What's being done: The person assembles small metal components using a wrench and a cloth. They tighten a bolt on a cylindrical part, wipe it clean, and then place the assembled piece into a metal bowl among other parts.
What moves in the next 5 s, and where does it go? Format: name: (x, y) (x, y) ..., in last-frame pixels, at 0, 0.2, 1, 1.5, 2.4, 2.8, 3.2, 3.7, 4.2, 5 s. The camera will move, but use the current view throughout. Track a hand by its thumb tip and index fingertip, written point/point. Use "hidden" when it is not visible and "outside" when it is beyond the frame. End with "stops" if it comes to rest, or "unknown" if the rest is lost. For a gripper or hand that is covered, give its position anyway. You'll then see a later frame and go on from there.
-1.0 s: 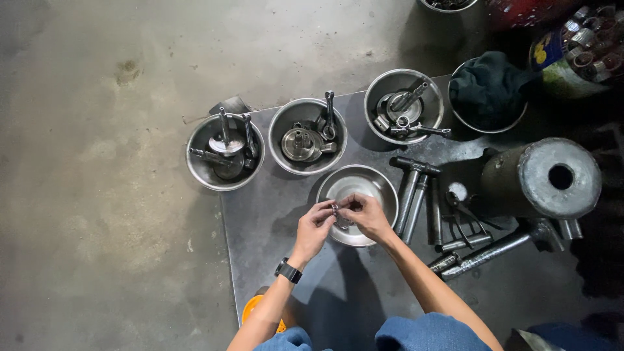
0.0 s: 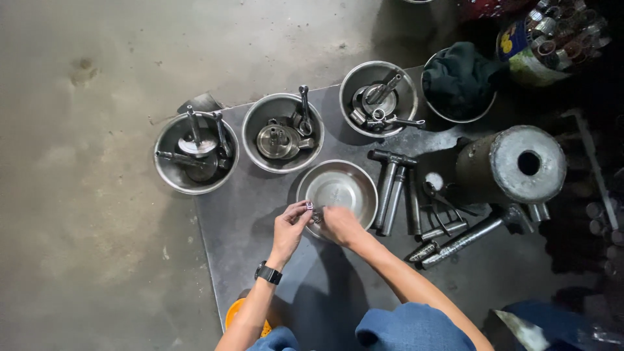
small metal needle bearing cage: (309, 206) (314, 207) (315, 207) (317, 207) (326, 205) (322, 203) (316, 204) (320, 201) (317, 197) (314, 196)
metal pliers: (435, 201) (435, 201) (435, 201) (435, 201) (438, 201) (469, 213) (521, 204) (339, 208) (335, 205) (331, 207)
left hand: (309, 212)/(313, 207) (311, 212)/(316, 208) (315, 215)/(319, 208) (318, 215)/(320, 209) (327, 215)/(330, 207) (321, 210)/(326, 204) (313, 207)/(319, 205) (316, 200)/(321, 199) (319, 199)/(320, 201) (314, 197)/(314, 201)
right hand: (323, 222)/(329, 218) (329, 210)/(331, 207) (329, 219)/(330, 216) (334, 211)/(336, 206) (430, 211)/(443, 200) (467, 221)/(477, 208) (540, 205)/(506, 212) (344, 217)/(343, 204) (339, 216)/(347, 214) (335, 216)/(345, 214)

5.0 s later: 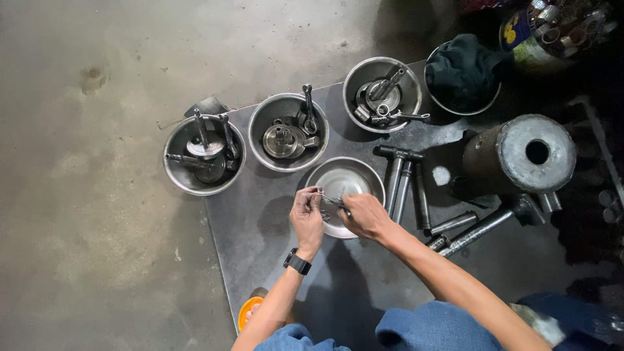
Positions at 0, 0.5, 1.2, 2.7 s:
small metal needle bearing cage: (320, 192) (322, 192) (308, 201) (325, 199)
metal pliers: (337, 203) (340, 202) (403, 184) (407, 184)
left hand: (320, 193)/(320, 197) (324, 192)/(323, 197) (318, 192)/(320, 198) (323, 207)/(326, 200)
right hand: (341, 211)/(351, 209) (344, 210)/(352, 207) (402, 198)/(405, 186) (331, 203)/(331, 200)

